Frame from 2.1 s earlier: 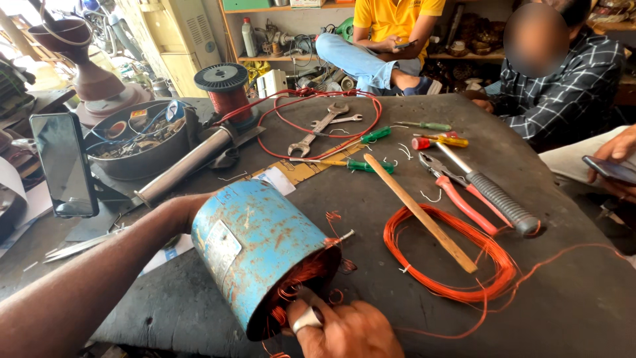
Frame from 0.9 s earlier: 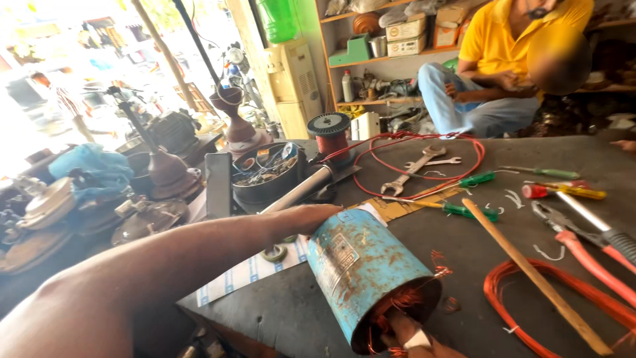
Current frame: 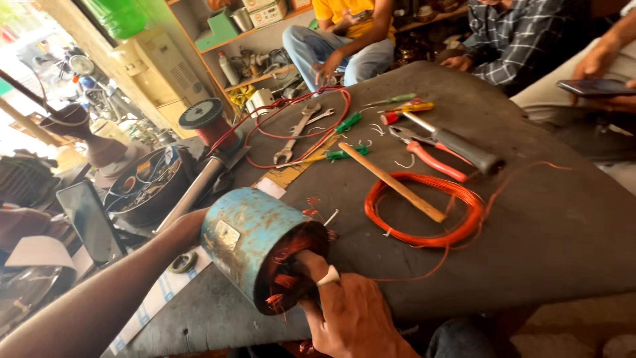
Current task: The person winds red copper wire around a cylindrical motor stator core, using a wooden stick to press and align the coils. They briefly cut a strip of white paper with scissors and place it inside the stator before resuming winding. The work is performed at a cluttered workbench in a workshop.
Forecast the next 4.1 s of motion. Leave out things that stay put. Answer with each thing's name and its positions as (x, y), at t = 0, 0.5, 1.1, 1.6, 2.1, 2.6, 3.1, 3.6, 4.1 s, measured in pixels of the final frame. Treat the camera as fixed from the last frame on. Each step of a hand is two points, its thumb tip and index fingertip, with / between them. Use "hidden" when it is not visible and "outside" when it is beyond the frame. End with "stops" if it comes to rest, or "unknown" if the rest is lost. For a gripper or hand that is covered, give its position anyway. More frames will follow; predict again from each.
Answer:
blue cylindrical motor stator: (263, 249) (262, 252) (253, 260) (251, 256) (254, 253) stops
left hand: (230, 219)/(240, 220) (223, 235)/(232, 220) (232, 223)/(242, 225) (224, 213)/(234, 213) (231, 218)/(240, 218) (237, 226)/(245, 226) stops
right hand: (305, 300)/(309, 258) (302, 300)/(294, 276) (294, 292)/(289, 273) (307, 309)/(298, 286) (310, 302)/(308, 277) (309, 304)/(305, 273) (310, 307)/(302, 278) (307, 311)/(305, 284) (314, 310)/(312, 287)

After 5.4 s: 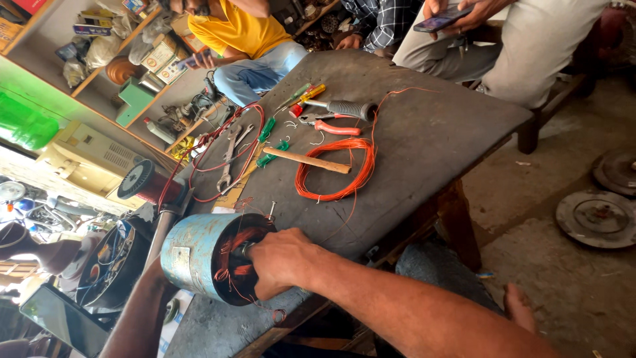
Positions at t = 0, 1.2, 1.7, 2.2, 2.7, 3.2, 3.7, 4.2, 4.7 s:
left hand: (202, 248)/(205, 245) (206, 257)/(211, 257) (205, 261)/(213, 263) (207, 260)/(216, 262) (205, 253)/(214, 255) (202, 259)/(212, 259) (199, 253)/(210, 251) (205, 277)/(211, 259) (199, 278)/(206, 261)
right hand: (269, 288)/(266, 267) (274, 285)/(265, 267) (256, 282)/(255, 264) (252, 277)/(242, 258) (252, 274)/(245, 260) (250, 276)/(243, 259) (255, 281)/(249, 258) (251, 287)/(248, 260) (261, 294)/(261, 256)

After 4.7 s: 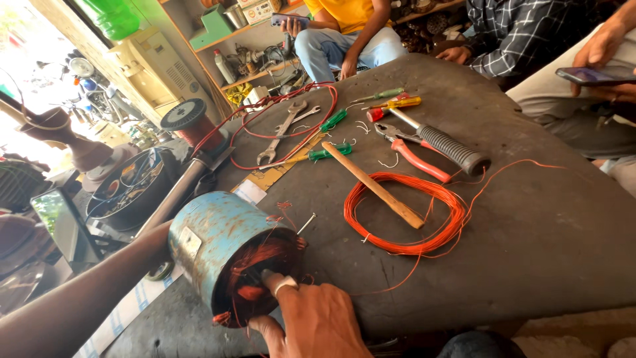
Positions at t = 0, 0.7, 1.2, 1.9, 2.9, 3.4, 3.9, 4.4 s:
blue cylindrical motor stator: (235, 258) (238, 243) (230, 240) (230, 253) (237, 251) (231, 251) (233, 249) (236, 247)
flat wooden stick: (373, 184) (346, 169) (434, 229) hidden (300, 300) (360, 330) (266, 291) hidden
left hand: (204, 249)/(216, 233) (212, 244)/(228, 225) (212, 239)/(225, 220) (206, 237)/(212, 217) (214, 240)/(221, 218) (205, 239)/(212, 216) (208, 224)/(219, 215) (215, 239)/(225, 225)
right hand: (260, 329)/(275, 280) (342, 176)/(341, 166) (465, 289)/(443, 224) (302, 304)/(278, 284) (291, 331)/(270, 294) (294, 308)/(272, 281) (316, 349)/(299, 325) (289, 326)/(280, 304)

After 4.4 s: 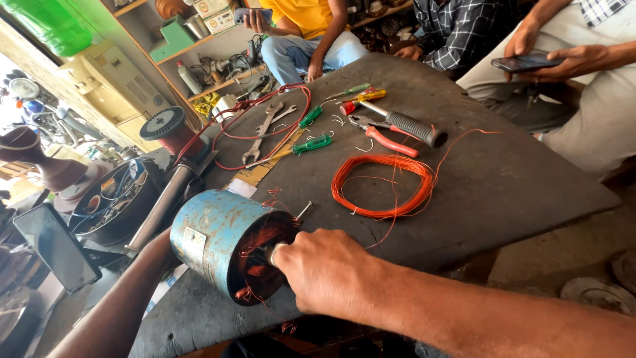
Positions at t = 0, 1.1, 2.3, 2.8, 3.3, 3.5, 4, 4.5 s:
flat wooden stick: hidden hidden hidden hidden (341, 274) (418, 199) (333, 170) (333, 170)
left hand: (214, 240)/(222, 226) (208, 227)/(217, 219) (220, 222)/(230, 216) (220, 220)/(230, 215) (220, 216)/(233, 211) (217, 216)/(230, 211) (217, 222)/(226, 215) (218, 246)/(227, 222)
right hand: (306, 285)/(295, 270) (322, 279)/(284, 258) (328, 277)/(290, 256) (314, 292)/(298, 271) (357, 292)/(324, 271) (391, 209)/(370, 183) (280, 282)/(262, 265) (282, 284)/(271, 264)

